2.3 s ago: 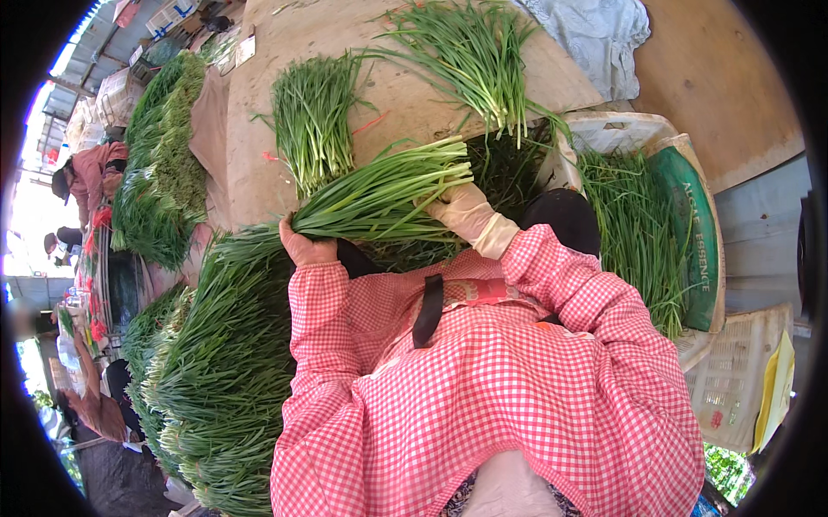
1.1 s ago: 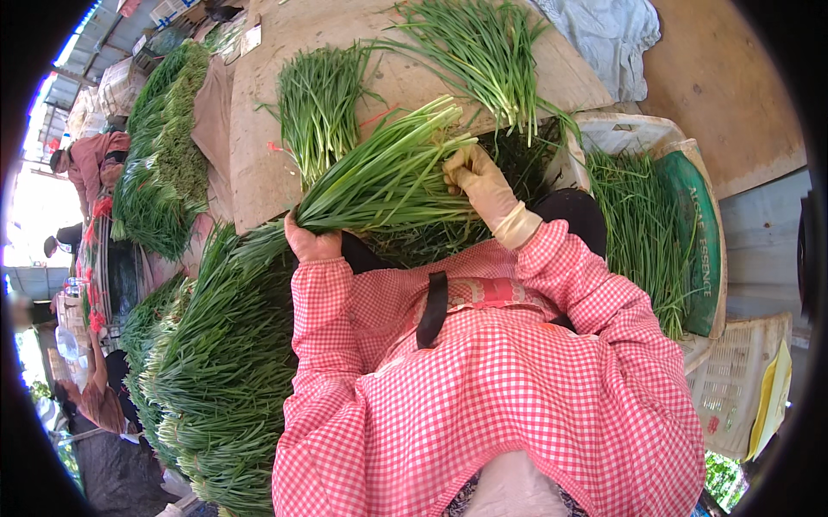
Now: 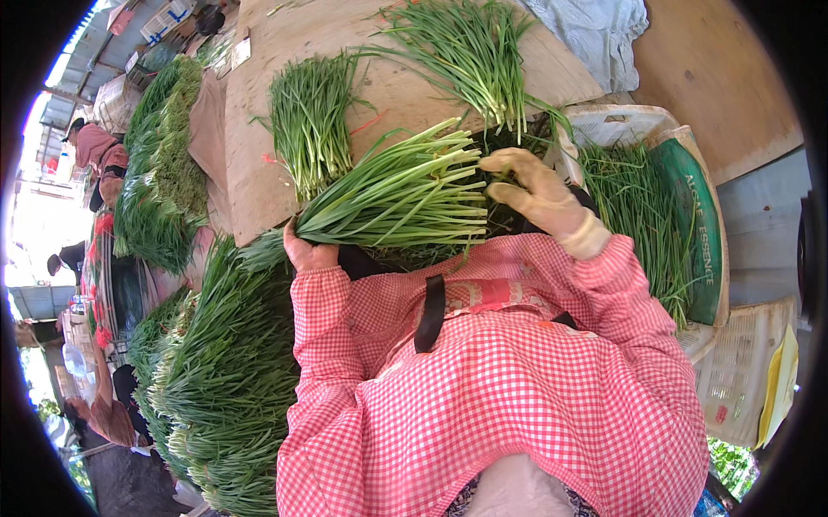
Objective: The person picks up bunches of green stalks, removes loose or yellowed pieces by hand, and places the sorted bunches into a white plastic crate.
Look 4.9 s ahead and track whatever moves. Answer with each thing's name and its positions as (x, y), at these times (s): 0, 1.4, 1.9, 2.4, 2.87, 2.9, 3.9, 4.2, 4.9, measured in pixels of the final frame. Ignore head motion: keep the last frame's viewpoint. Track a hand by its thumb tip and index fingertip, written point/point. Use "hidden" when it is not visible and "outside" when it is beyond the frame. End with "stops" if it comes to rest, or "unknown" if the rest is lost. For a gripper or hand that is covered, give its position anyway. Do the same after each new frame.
bunch of green stalks: (386, 200) (383, 198) (370, 197) (371, 199) (367, 191) (366, 191) (361, 227) (364, 229) (340, 222)
left hand: (293, 217)/(303, 204) (283, 222)/(292, 208) (274, 224)/(284, 214) (273, 230)/(280, 220) (274, 228)/(282, 213) (273, 229)/(281, 213) (250, 208)/(257, 197) (252, 208)/(257, 199) (229, 228)/(231, 219)
right hand: (494, 192)/(490, 169) (554, 109)/(534, 123) (463, 178)/(468, 146) (503, 137)/(493, 134) (446, 224)/(430, 227) (448, 223)/(435, 232) (476, 172)/(462, 187) (497, 186)/(490, 198) (613, 133)/(604, 149)

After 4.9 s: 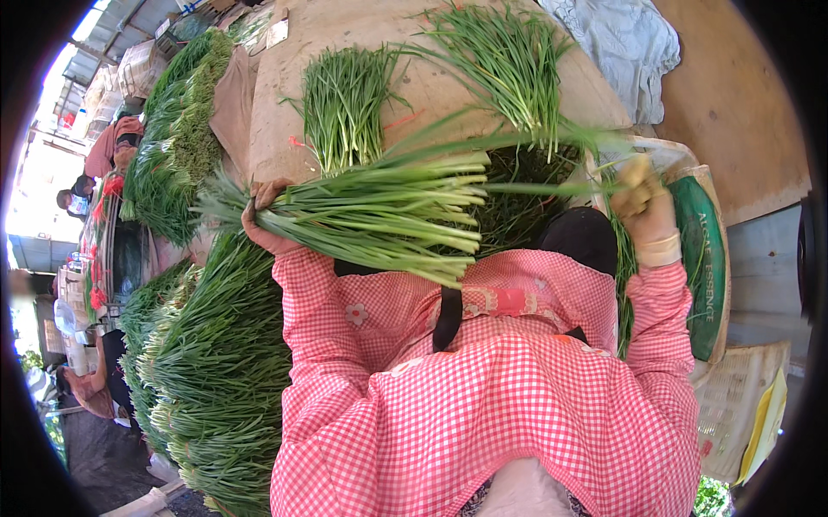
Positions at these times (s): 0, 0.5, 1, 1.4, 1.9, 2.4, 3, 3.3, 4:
bunch of green stalks: (365, 215) (394, 219) (382, 224) (362, 213) (377, 215) (369, 218) (406, 200) (383, 189) (377, 190)
left hand: (250, 205)/(253, 196) (298, 181)/(314, 167) (282, 186)/(289, 175) (259, 199)/(261, 193) (277, 197)/(283, 187) (261, 212)/(266, 206) (287, 201)/(306, 182) (284, 212)/(298, 197) (279, 218)/(292, 202)
right hand: (640, 163)/(631, 177) (538, 175)/(521, 180) (516, 222)/(525, 226) (498, 229)/(505, 219) (484, 220)/(484, 219) (574, 216)/(576, 200) (484, 146)/(480, 143) (537, 148)/(530, 159) (497, 182)/(490, 199)

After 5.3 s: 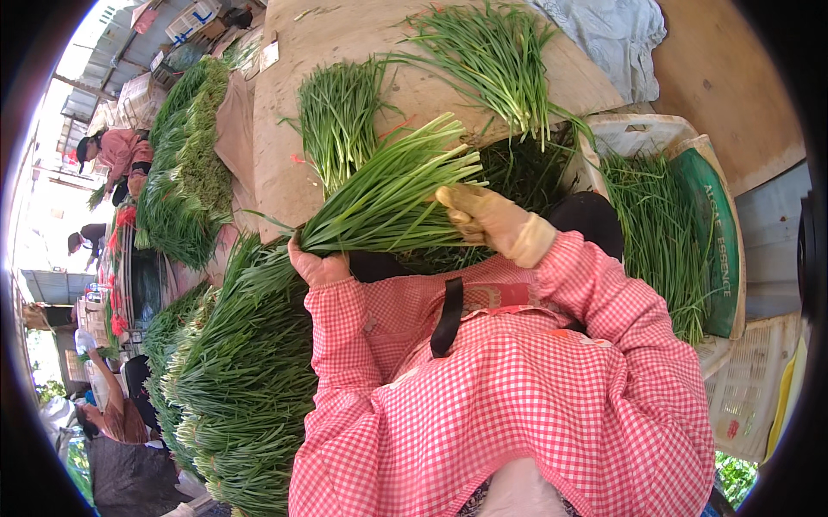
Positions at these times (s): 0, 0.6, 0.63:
left hand: (293, 231)/(302, 218) (276, 244)/(284, 228) (276, 243)/(285, 226)
right hand: (445, 188)/(429, 209) (524, 202)/(531, 200) (511, 206)/(518, 204)

